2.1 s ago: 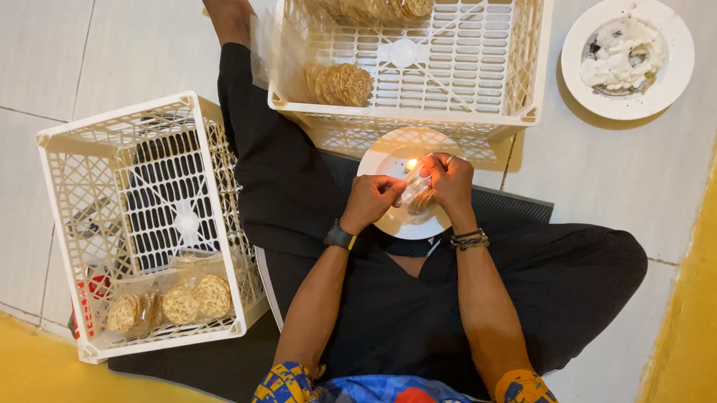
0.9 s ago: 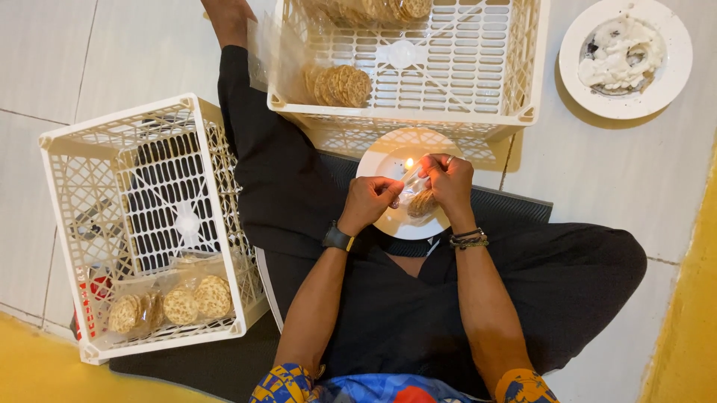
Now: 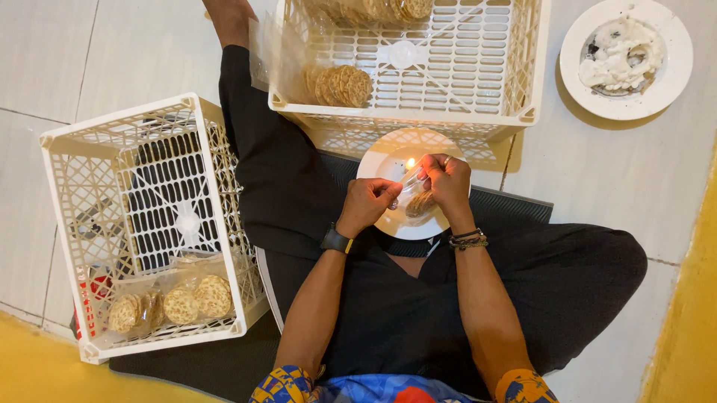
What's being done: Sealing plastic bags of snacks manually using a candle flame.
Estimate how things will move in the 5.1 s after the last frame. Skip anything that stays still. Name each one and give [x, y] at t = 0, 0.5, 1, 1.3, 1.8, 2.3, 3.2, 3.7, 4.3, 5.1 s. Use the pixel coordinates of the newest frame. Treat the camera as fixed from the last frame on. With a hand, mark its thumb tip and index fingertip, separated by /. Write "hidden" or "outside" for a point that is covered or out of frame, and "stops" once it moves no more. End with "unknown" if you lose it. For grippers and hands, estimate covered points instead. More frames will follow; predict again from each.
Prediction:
right hand: [428, 159]/[420, 165] [431, 155]/[425, 163] [438, 152]/[432, 158] [438, 152]/[432, 157] [438, 151]/[432, 157] [440, 151]/[435, 157] [438, 152]/[433, 157] [436, 151]/[431, 158] [433, 153]/[428, 160] [430, 156]/[425, 161]

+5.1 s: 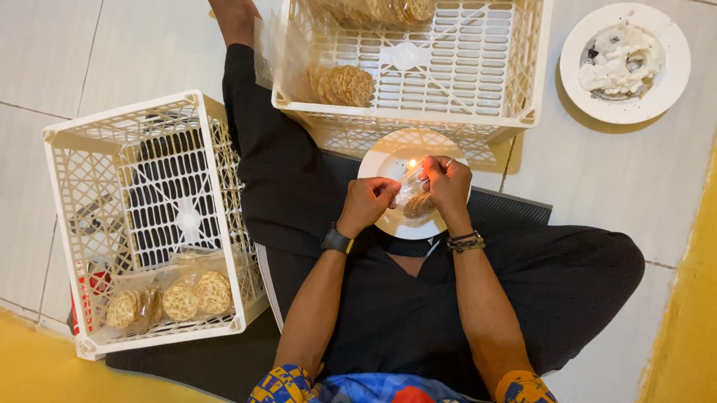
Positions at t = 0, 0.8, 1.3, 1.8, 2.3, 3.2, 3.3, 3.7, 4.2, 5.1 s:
clear plastic bag of round crackers: [416, 197] [407, 212] [414, 218] [410, 220] [409, 222] [409, 225] stops
left hand: [399, 187]/[398, 193] [392, 205]/[389, 201] [408, 217]/[404, 208] [408, 214]/[404, 209] [408, 216]/[404, 210] [407, 218]/[403, 213] [407, 219]/[403, 213] [406, 218]/[402, 212] [407, 220]/[405, 214] [410, 222]/[407, 215]
right hand: [428, 159]/[422, 164] [417, 200]/[422, 191] [421, 211]/[427, 202] [423, 218]/[429, 200] [422, 216]/[427, 204] [420, 221]/[425, 210] [420, 223]/[424, 209] [423, 230]/[428, 211] [420, 217]/[433, 207] [414, 223]/[428, 194]

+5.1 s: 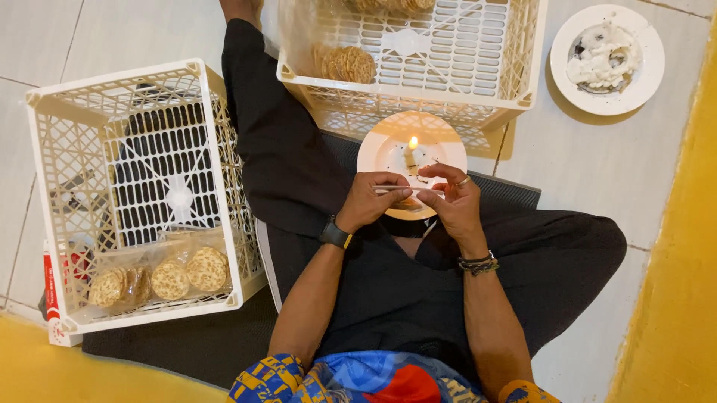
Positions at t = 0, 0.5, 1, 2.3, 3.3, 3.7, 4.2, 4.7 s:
left hand: [409, 193]/[406, 188] [409, 191]/[409, 185] [407, 190]/[408, 184] [408, 192]/[409, 185] [409, 187]/[407, 183] [402, 186]/[395, 179] [405, 194]/[393, 170] [407, 196]/[400, 187]
right hand: [414, 193]/[427, 167] [417, 194]/[424, 175] [414, 192]/[423, 177] [412, 188]/[423, 174] [407, 191]/[413, 186] [416, 187]/[421, 185] [416, 190]/[419, 189] [412, 193]/[416, 192]

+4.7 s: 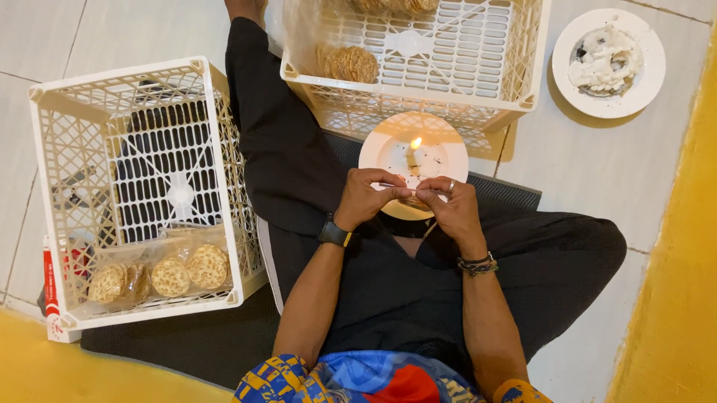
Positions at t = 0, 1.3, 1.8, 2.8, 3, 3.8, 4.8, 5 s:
clear plastic bag of round crackers: [414, 198] [416, 194] [425, 187] [428, 175] stops
left hand: [410, 195]/[403, 186] [416, 187]/[416, 180] [413, 179]/[410, 175] [417, 162]/[414, 163] [414, 161]/[413, 163] stops
right hand: [415, 192]/[418, 191] [419, 189]/[427, 176] [434, 168]/[438, 165] [440, 144]/[440, 147] [441, 143]/[440, 146] [442, 140]/[441, 143] stops

